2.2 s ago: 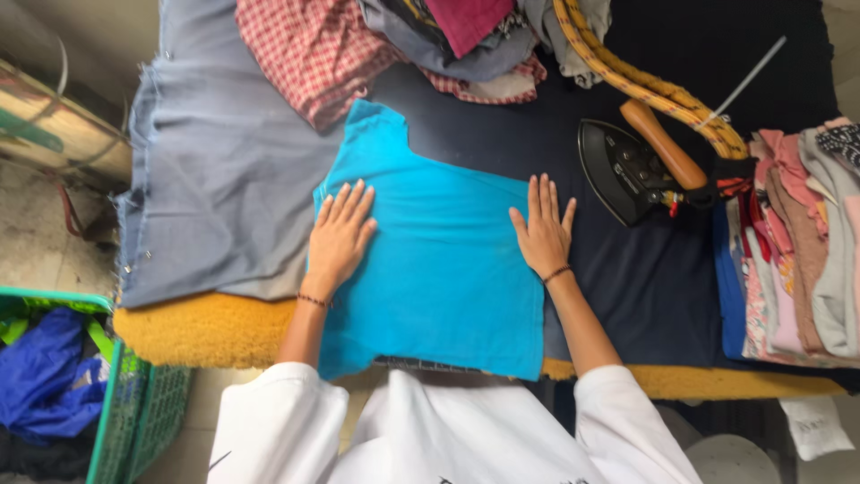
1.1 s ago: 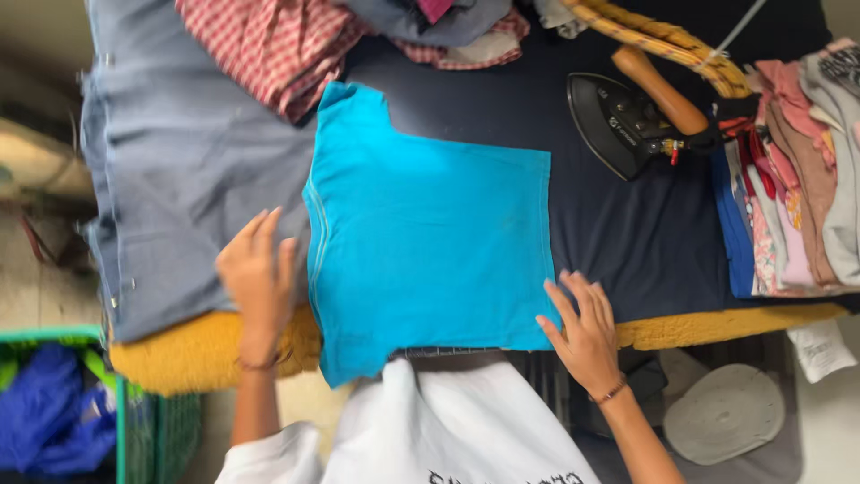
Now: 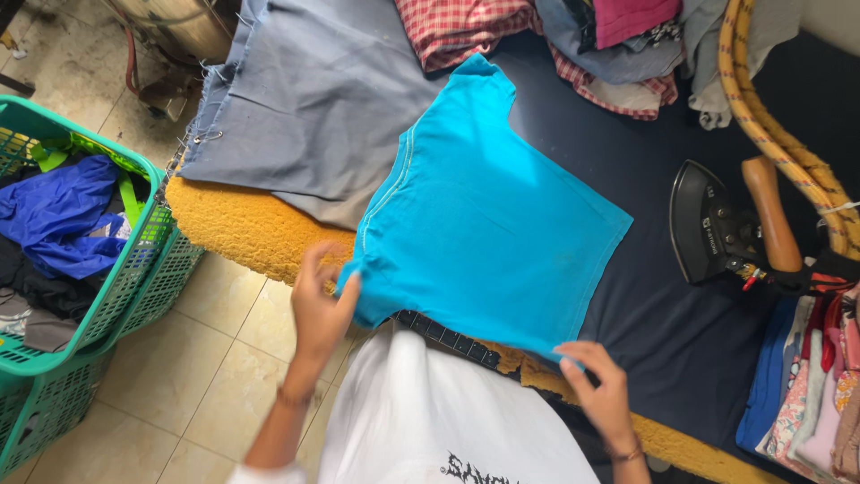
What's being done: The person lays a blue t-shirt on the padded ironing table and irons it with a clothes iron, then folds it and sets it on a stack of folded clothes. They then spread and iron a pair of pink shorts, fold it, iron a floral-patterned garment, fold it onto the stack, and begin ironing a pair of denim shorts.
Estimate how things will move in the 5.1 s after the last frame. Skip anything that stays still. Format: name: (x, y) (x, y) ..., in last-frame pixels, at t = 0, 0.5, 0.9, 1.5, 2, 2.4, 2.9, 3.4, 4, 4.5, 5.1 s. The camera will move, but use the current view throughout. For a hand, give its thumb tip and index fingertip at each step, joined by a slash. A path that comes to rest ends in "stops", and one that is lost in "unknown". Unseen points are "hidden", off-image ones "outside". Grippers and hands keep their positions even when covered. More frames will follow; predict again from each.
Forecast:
blue t-shirt: (484, 229) (496, 217) (500, 212) (487, 213) (493, 214) (491, 212) (501, 213) (519, 218) (509, 211) stops
left hand: (355, 277)/(338, 250) (378, 208)/(371, 203) (404, 198)/(390, 192) (373, 198)/(366, 193) (370, 210)/(361, 208) (363, 218)/(355, 212) (395, 233)/(379, 187) (420, 250)/(411, 201) (427, 231)/(419, 181) (374, 191)/(391, 206) (390, 207)/(397, 200)
right hand: (564, 362)/(560, 354) (583, 317)/(608, 293) (575, 312)/(604, 289) (574, 312)/(608, 298) (568, 322)/(604, 306) (569, 329)/(602, 312) (527, 302)/(565, 279) (453, 210)/(462, 213) (443, 215)/(455, 211) (431, 245)/(420, 227) (445, 241)/(438, 234)

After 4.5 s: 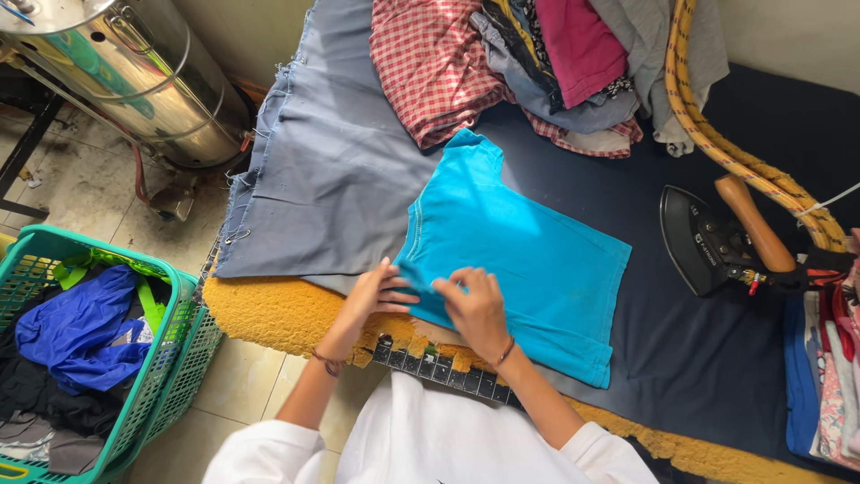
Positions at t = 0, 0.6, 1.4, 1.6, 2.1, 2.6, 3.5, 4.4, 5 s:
blue t-shirt: (513, 255) (513, 257) (503, 258) (503, 258) (503, 270) (500, 259) (503, 289) stops
left hand: (386, 258)/(403, 269) (403, 270)/(408, 262) (452, 283)/(442, 240) (459, 279)/(447, 233) (457, 189)/(444, 155) (468, 139)/(462, 131) (431, 207)/(432, 190) (379, 182)/(374, 180) (418, 201)/(414, 197)
right hand: (449, 300)/(436, 285) (460, 294)/(453, 288) (537, 287)/(557, 250) (575, 274)/(606, 242) (590, 243)/(602, 220) (608, 249)/(609, 244) (450, 245)/(456, 238) (575, 277)/(590, 253) (611, 259)/(616, 268)

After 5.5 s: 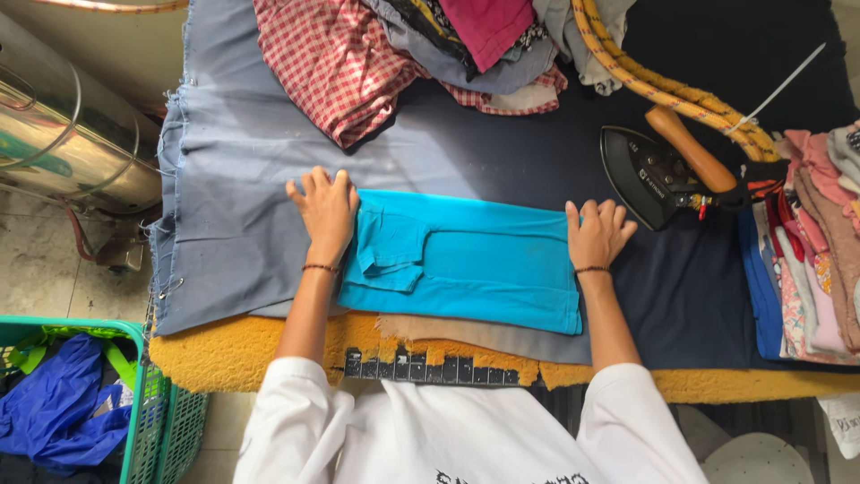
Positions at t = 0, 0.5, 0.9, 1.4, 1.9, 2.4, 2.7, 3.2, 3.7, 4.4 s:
black iron with wooden handle: (658, 172) (658, 172) (649, 171) (528, 213) (401, 209) (586, 203) (641, 202) stops
left hand: (356, 182)/(347, 180) (357, 201)/(352, 188) (358, 191)/(348, 187) (355, 192)/(350, 195) (263, 227)/(270, 221) (272, 242)/(279, 234) (329, 203)/(333, 192) (339, 224)/(339, 189) (376, 247)/(379, 234) (367, 205)/(359, 193)
right hand: (565, 199)/(580, 210) (593, 218)/(629, 181) (634, 147)/(656, 158) (533, 213)/(527, 190) (403, 191)/(406, 183) (591, 213)/(588, 185) (624, 186)/(645, 173) (531, 256)/(543, 217) (421, 237)/(419, 231) (431, 210)/(435, 191)

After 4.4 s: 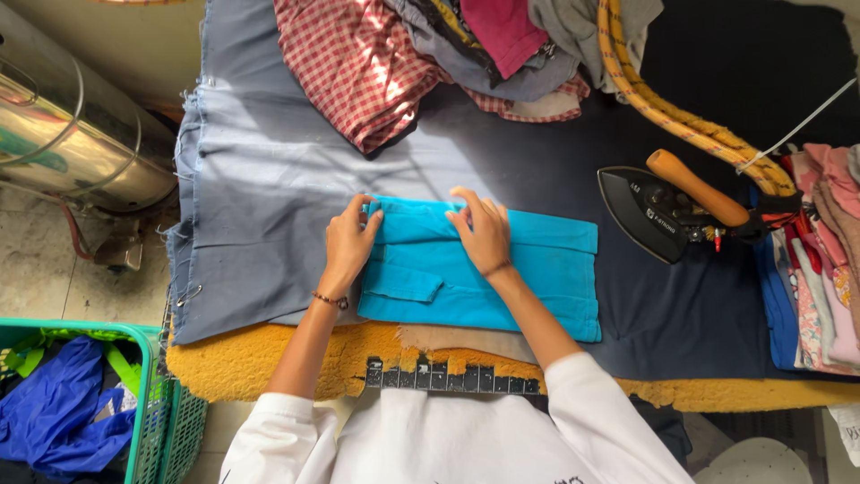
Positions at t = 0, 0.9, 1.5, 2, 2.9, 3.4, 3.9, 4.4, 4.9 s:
blue t-shirt: (478, 269) (484, 271) (476, 266) (476, 266) (476, 266) (476, 266) (476, 266) (471, 259) (423, 254)
black iron with wooden handle: (661, 208) (661, 208) (661, 208) (544, 198) (540, 209) (653, 212) (662, 215) stops
left hand: (382, 209)/(373, 197) (413, 227)/(412, 207) (398, 234)/(391, 196) (325, 265)/(298, 232) (332, 319)/(331, 299) (374, 263)/(375, 243) (420, 245)/(398, 209) (507, 246)/(492, 208) (349, 210)/(392, 179)
right hand: (446, 215)/(451, 196) (430, 246)/(426, 225) (649, 209)/(702, 179) (569, 166)/(575, 137) (539, 195)/(545, 179) (632, 184)/(664, 162) (566, 267)/(595, 238) (548, 275)/(548, 232) (448, 268)/(465, 229)

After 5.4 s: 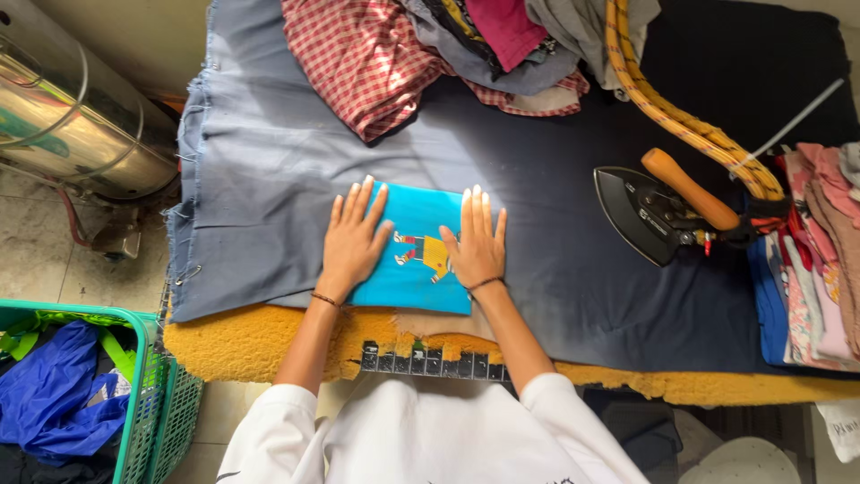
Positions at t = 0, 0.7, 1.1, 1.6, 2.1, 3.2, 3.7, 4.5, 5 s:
blue t-shirt: (411, 249) (411, 245) (539, 187) (534, 258) stops
black iron with wooden handle: (654, 211) (654, 211) (654, 211) (654, 211) (654, 211) (654, 211) (654, 211) (550, 291) (587, 198)
left hand: (393, 221)/(385, 181) (491, 197)/(483, 186) (484, 142)/(482, 123) (461, 325)/(466, 312) (551, 282)/(556, 245) (569, 308)/(569, 260) (580, 335)/(587, 296) (426, 307)/(401, 278) (412, 309)/(400, 283)
right hand: (438, 223)/(470, 185) (446, 297)/(445, 295) (619, 215)/(621, 204) (581, 323)/(585, 310) (567, 298)/(575, 294) (563, 192)/(571, 193) (632, 203)/(665, 171) (556, 297)/(555, 284) (591, 177)/(596, 171)

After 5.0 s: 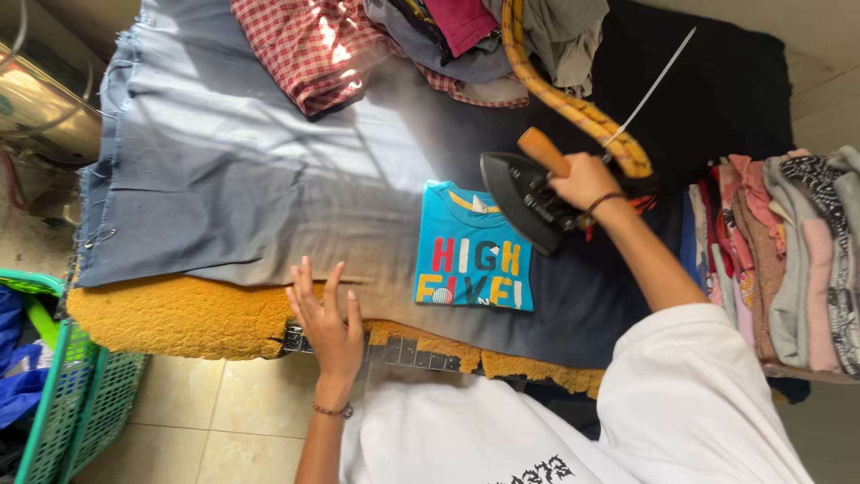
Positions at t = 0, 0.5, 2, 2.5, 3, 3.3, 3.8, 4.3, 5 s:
blue t-shirt: (474, 249) (474, 249) (442, 248) (622, 293) (818, 266) (816, 269) outside outside hidden
black iron with wooden handle: (535, 195) (599, 190) (606, 185) stops
pink shorts: (461, 23) (461, 23) (461, 23) (461, 23) (461, 23) (461, 23) (461, 23) (461, 23) outside
left hand: (351, 294)/(340, 266) (363, 305)/(364, 281) (383, 252)/(370, 239) (539, 246)/(543, 212) (779, 273)/(769, 234) (748, 270)/(725, 216) (842, 232)/outside (702, 236)/(725, 178) (417, 209)/(406, 171)
right hand: (543, 175)/(549, 170) (581, 172)/(600, 158) (484, 265)/(499, 250) (672, 329)/(668, 281) outside outside outside unknown

